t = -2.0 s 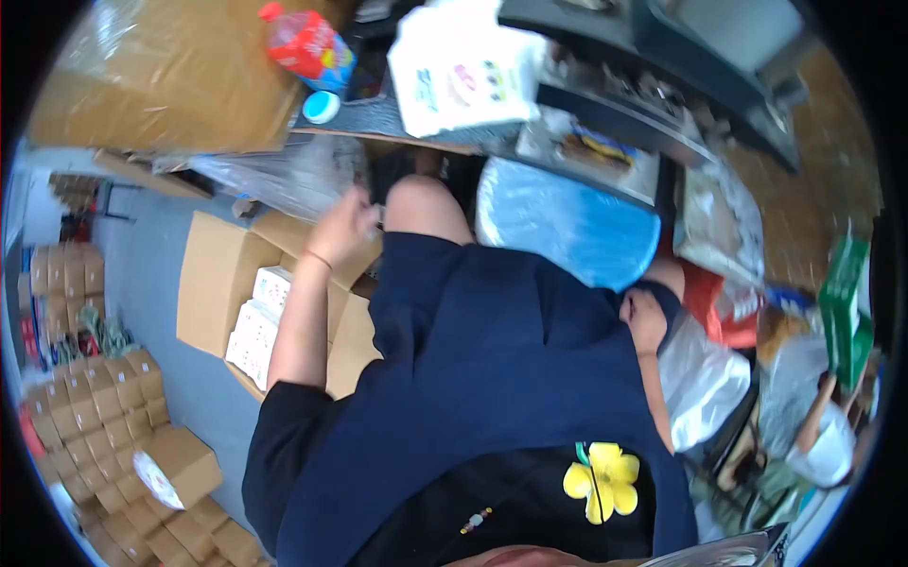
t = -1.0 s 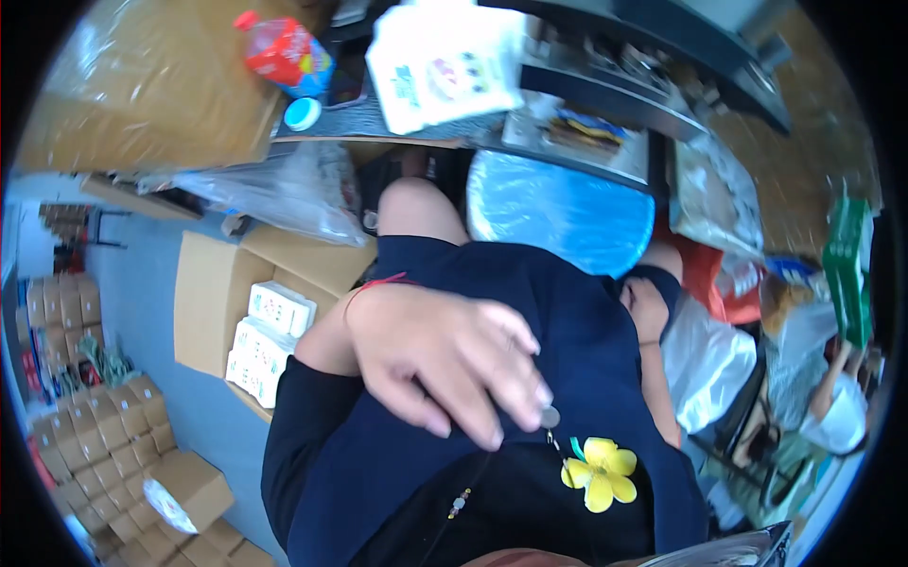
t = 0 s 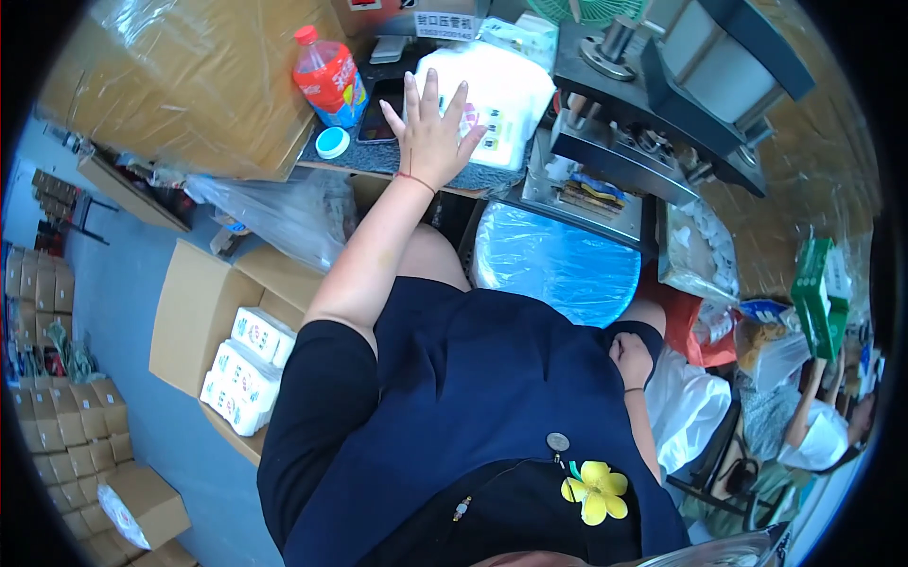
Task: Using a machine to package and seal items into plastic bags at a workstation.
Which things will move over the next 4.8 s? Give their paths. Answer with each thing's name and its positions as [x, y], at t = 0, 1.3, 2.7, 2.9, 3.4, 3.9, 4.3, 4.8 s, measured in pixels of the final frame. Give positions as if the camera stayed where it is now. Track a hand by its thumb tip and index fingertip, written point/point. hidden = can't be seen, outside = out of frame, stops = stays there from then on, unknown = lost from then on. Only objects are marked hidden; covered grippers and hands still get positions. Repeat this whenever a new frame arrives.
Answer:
white printed soup pouch: [494, 102] [594, 306] [580, 249] [577, 245] [574, 242] [574, 242] [574, 242] hidden
white printed soup pouch: hidden [477, 122] [477, 122] [477, 122] [495, 179] [578, 260] [605, 309] [578, 243]
white plastic spout: hidden hidden hidden hidden hidden [648, 236] [641, 257] hidden
left hand: [484, 131]/[471, 90] [581, 304]/[575, 304] [578, 251]/[585, 241] [574, 232]/[576, 221] [458, 193]/[481, 172] [556, 270]/[548, 266] [589, 322]/[596, 319] [560, 224]/[559, 206]
right hand: [618, 340]/[619, 340] [638, 246]/[638, 248] [679, 242]/[691, 232] [683, 234]/[689, 217] [685, 240]/[686, 223] [656, 236]/[648, 224] [659, 245]/[652, 232] [679, 238]/[682, 224]

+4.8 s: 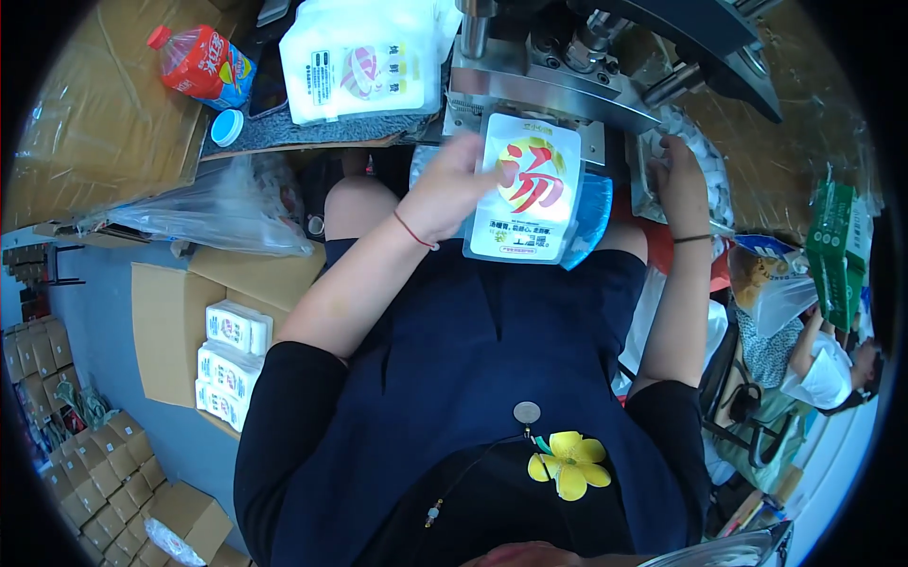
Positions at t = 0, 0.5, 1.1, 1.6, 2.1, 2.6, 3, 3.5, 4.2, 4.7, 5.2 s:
white printed soup pouch: [360, 65] [447, 157] [562, 250] [546, 223] [529, 180] [529, 180] hidden hidden hidden hidden hidden
white printed soup pouch: hidden [362, 65] [362, 65] [362, 65] [361, 71] [516, 195] [551, 235] [506, 203] stops
white printed soup pouch: hidden hidden hidden hidden hidden [356, 62] [356, 62] [356, 62] [544, 221] [574, 264] [582, 266]
white plastic spout: hidden hidden [612, 165] [568, 151] hidden hidden hidden hidden hidden hidden hidden
white plastic spout: hidden hidden hidden hidden hidden [577, 140] [582, 171] hidden hidden hidden hidden
white plastic spout: hidden hidden hidden hidden hidden hidden hidden hidden [560, 152] [606, 205] [608, 213]
left hand: [500, 162]/[499, 138] [433, 162]/[436, 160] [552, 248]/[544, 250] [536, 235]/[549, 217] [416, 111]/[393, 65] [501, 202]/[498, 196] [543, 250]/[556, 233] [445, 110]/[420, 78] [527, 213]/[526, 210] [561, 262]/[566, 258] [567, 268]/[571, 264]
right hand: [660, 161]/[662, 145] [590, 189]/[586, 173] [623, 168]/[616, 157] [662, 159]/[659, 126] [674, 163]/[670, 143] [591, 153]/[585, 137] [645, 157]/[638, 137] [658, 157]/[659, 144] [581, 152]/[578, 146] [606, 196]/[607, 191] [606, 201]/[611, 201]

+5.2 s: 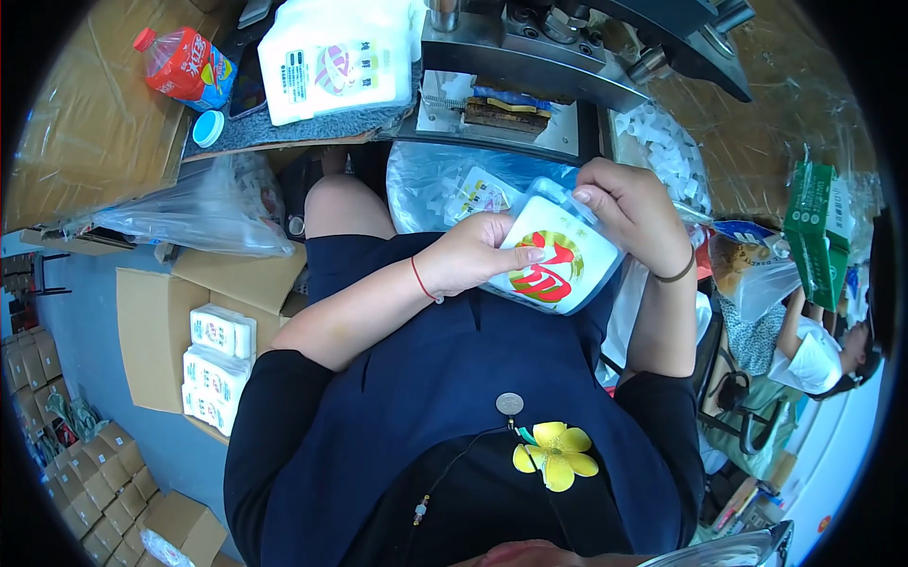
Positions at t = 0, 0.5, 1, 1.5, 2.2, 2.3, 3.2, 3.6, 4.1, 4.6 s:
white printed soup pouch: [553, 251] [560, 250] [503, 172] [490, 187] [490, 187] [490, 187] hidden hidden hidden hidden
white printed soup pouch: [335, 62] [335, 62] [335, 62] [372, 120] [537, 243] [545, 257] [523, 196] stops
white printed soup pouch: hidden hidden hidden [335, 60] [335, 60] [335, 60] [348, 83] [445, 170] [538, 243] [563, 264]
white plastic spout: [583, 203] [588, 209] [516, 101] hidden hidden hidden hidden hidden hidden hidden
white plastic spout: hidden hidden hidden hidden [569, 163] [579, 182] [542, 129] [525, 107] hidden hidden
white plastic spout: hidden hidden hidden hidden hidden hidden hidden hidden [572, 183] [586, 211]
left hand: [543, 258]/[548, 254] [544, 255]/[552, 250] [503, 171]/[514, 159] [382, 143]/[387, 107] [518, 226]/[524, 228] [529, 236]/[536, 241] [380, 131]/[380, 88] [439, 172]/[437, 170] [517, 234]/[519, 236] [536, 255]/[540, 259]
right hand: [580, 191]/[586, 191] [588, 194]/[592, 195] [651, 177]/[648, 161] [666, 177]/[669, 175] [577, 152]/[579, 156] [581, 172]/[583, 175] [635, 165]/[632, 145] [644, 164]/[641, 141] [569, 184]/[578, 180] [583, 199]/[588, 197]

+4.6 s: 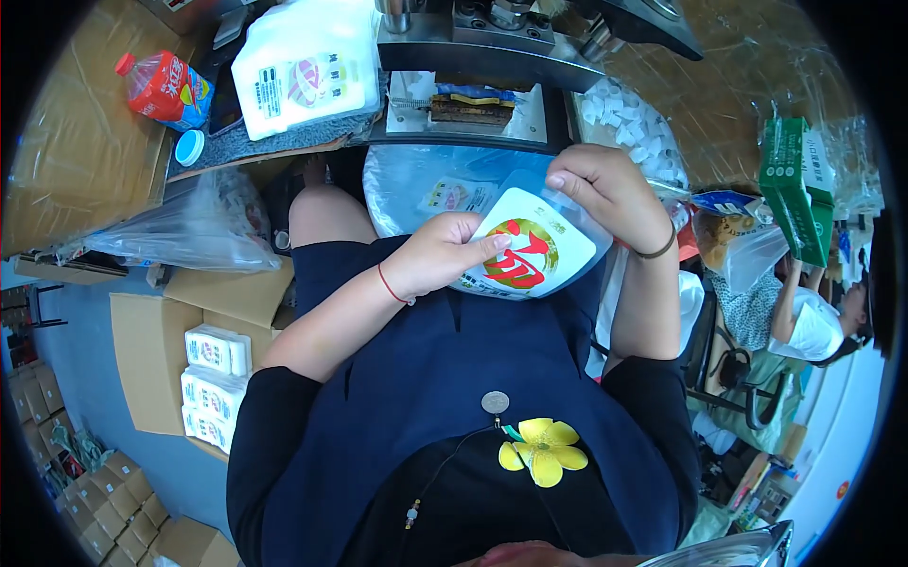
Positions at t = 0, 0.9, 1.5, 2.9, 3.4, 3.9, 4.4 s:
white printed soup pouch: [532, 244] [533, 234] [475, 170] [458, 187] hidden hidden hidden
white printed soup pouch: [305, 75] [305, 75] [305, 75] [514, 222] [499, 214] [471, 167] [471, 167]
white printed soup pouch: hidden hidden hidden [300, 74] [300, 74] [300, 74] [405, 150]
white plastic spout: [555, 193] [557, 179] [481, 95] hidden hidden hidden hidden
white plastic spout: hidden hidden hidden [568, 142] [526, 144] hidden hidden
left hand: [510, 242]/[516, 247] [515, 243]/[516, 248] [473, 182]/[483, 167] [493, 224]/[495, 225] [491, 234]/[502, 216] [418, 141]/[396, 116] [388, 164]/[390, 160]
right hand: [549, 180]/[556, 179] [558, 173]/[570, 171] [626, 158]/[632, 149] [572, 142]/[569, 137] [606, 126]/[601, 107] [608, 134]/[611, 119] [525, 161]/[518, 154]

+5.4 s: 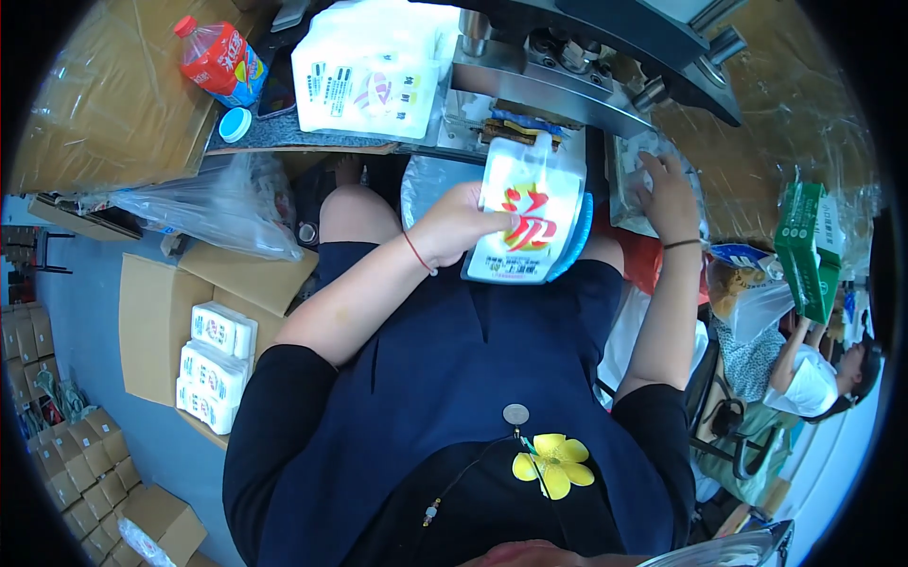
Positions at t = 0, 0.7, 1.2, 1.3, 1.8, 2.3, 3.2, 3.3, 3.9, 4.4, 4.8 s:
white printed soup pouch: [526, 213] [513, 195] [513, 195] hidden hidden hidden hidden hidden hidden hidden hidden
white printed soup pouch: [367, 82] [388, 112] [504, 189] [506, 207] [545, 261] [518, 214] [524, 204] [524, 204] hidden hidden hidden
white printed soup pouch: hidden hidden [363, 74] [363, 74] [363, 74] [363, 74] [447, 179] [462, 186] [525, 225] [514, 188] [514, 188]
white printed soup pouch: hidden hidden hidden hidden hidden hidden [363, 74] [363, 74] [363, 74] [363, 74] [446, 155]
white plastic spout: hidden hidden [564, 142] [587, 157] [583, 212] [531, 136] hidden hidden hidden hidden hidden
left hand: [521, 221]/[532, 205] [402, 144]/[404, 105] [483, 191]/[488, 190] [486, 194]/[497, 191] [529, 239]/[534, 247] [515, 217]/[526, 197] [431, 177]/[431, 168] [453, 191]/[447, 184] [523, 232]/[534, 219] [426, 109]/[385, 71] [415, 166]/[418, 163]
right hand: [642, 179]/[645, 154] [659, 181]/[663, 170] [578, 154]/[581, 145] [596, 152]/[594, 147] [586, 201]/[586, 195] [634, 182]/[636, 161] [594, 178]/[594, 174] [574, 181]/[575, 177] [636, 178]/[634, 152] [639, 187]/[646, 169] [610, 186]/[615, 179]

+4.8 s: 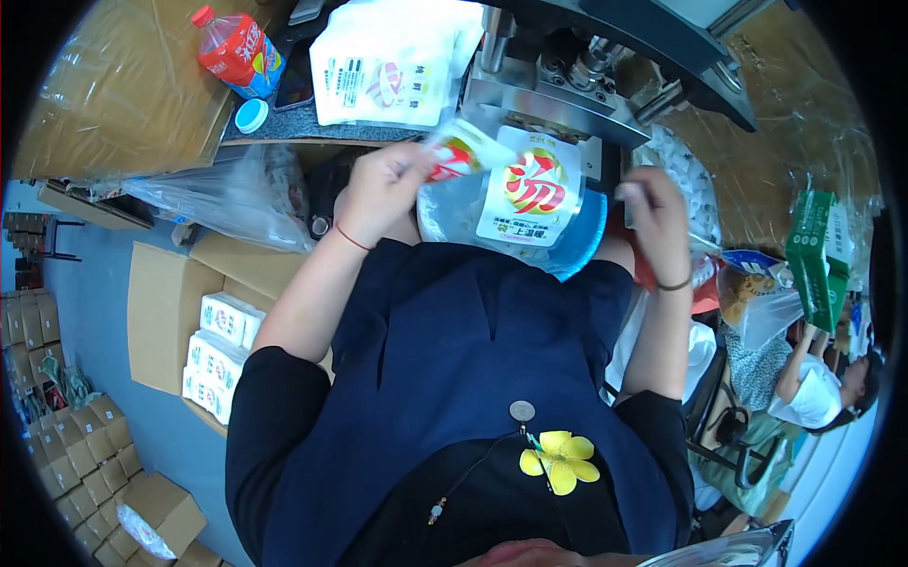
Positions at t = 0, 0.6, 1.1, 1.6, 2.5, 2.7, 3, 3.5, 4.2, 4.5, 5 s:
white printed soup pouch: [464, 150] [558, 235] [567, 261] [532, 191] [575, 245] hidden hidden hidden hidden hidden hidden
white printed soup pouch: [383, 74] [383, 74] [383, 74] [383, 74] [531, 215] [560, 245] [545, 220] [532, 185] [530, 194] [496, 199] [545, 211]
white plastic spout: hidden [618, 177] [609, 223] hidden hidden hidden hidden hidden hidden hidden hidden
white plastic spout: hidden hidden hidden hidden [561, 155] [590, 200] [579, 159] hidden hidden hidden hidden
left hand: [433, 160]/[436, 158] [546, 235]/[549, 234] [560, 254]/[564, 262] [530, 191]/[542, 180] [522, 211]/[517, 207] [551, 233]/[556, 237] [539, 233]/[547, 221] [526, 174]/[534, 165] [525, 190]/[532, 183] [481, 196]/[487, 180] [532, 213]/[539, 207]
right hand: [625, 187]/[630, 180] [627, 175]/[623, 167] [613, 212]/[609, 206] [647, 183]/[651, 165] [582, 161]/[579, 149] [597, 192]/[590, 195] [659, 182]/[658, 163] [649, 179]/[656, 165] [650, 178]/[655, 173] [648, 178]/[651, 175] [655, 178]/[660, 175]

